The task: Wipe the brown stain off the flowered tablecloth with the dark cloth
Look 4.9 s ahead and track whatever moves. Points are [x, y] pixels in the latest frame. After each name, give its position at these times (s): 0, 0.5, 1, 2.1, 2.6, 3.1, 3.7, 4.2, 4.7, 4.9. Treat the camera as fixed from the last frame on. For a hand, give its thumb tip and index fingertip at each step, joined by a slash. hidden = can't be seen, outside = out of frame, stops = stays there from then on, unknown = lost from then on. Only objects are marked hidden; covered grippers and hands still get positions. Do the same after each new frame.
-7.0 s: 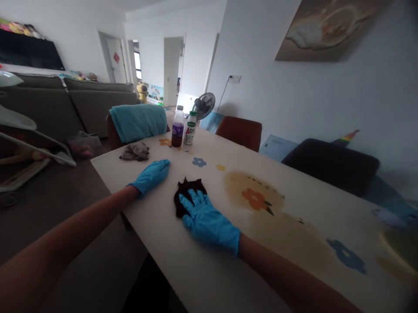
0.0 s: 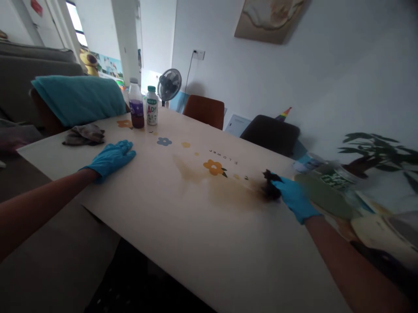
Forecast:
dark cloth: [272, 185] hidden hidden [257, 178] [256, 188] [197, 157] [167, 150] [216, 186] [221, 192] [223, 194]

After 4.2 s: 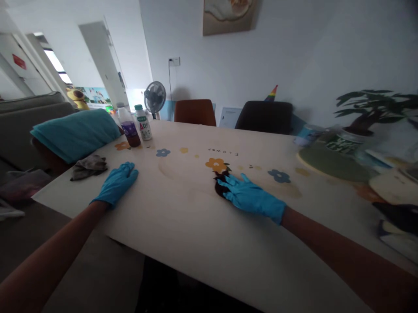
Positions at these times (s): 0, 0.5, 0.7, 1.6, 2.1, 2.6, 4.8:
dark cloth: [223, 183] [230, 187] [233, 189] [166, 151] [215, 143] [227, 164] [193, 153]

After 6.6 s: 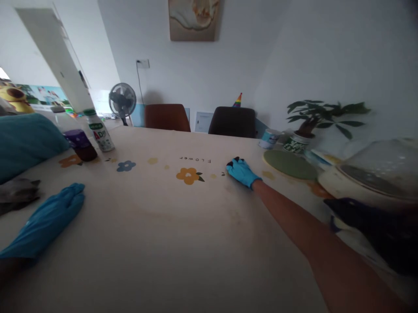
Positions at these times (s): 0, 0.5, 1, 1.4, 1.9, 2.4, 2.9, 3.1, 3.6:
dark cloth: [234, 165] [197, 146] [133, 160] [128, 204] [223, 206] [189, 211] [148, 218] [124, 202] [122, 202]
right hand: [230, 169]/[230, 165] [192, 148]/[191, 147] [128, 166]/[126, 161] [126, 218]/[113, 206] [230, 217]/[213, 204] unknown

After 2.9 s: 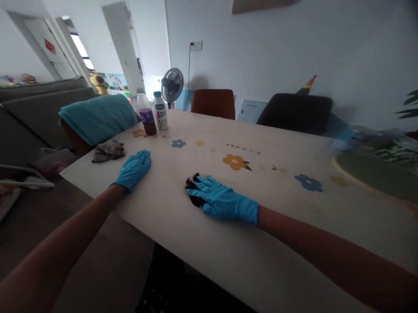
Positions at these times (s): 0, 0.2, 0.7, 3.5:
dark cloth: [197, 190] [177, 173] [175, 173] [176, 144]
right hand: [198, 205]/[185, 189] [176, 184]/[169, 172] [177, 184]/[166, 174] [177, 148]/[170, 144]

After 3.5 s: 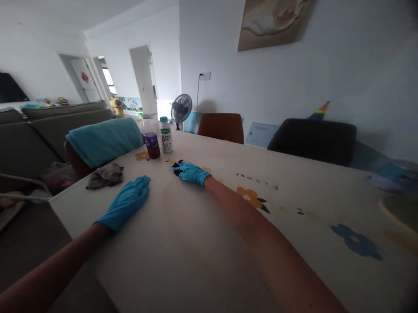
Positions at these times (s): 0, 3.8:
dark cloth: [179, 169] [330, 249]
right hand: [180, 174]/[172, 168] [336, 234]/[318, 214]

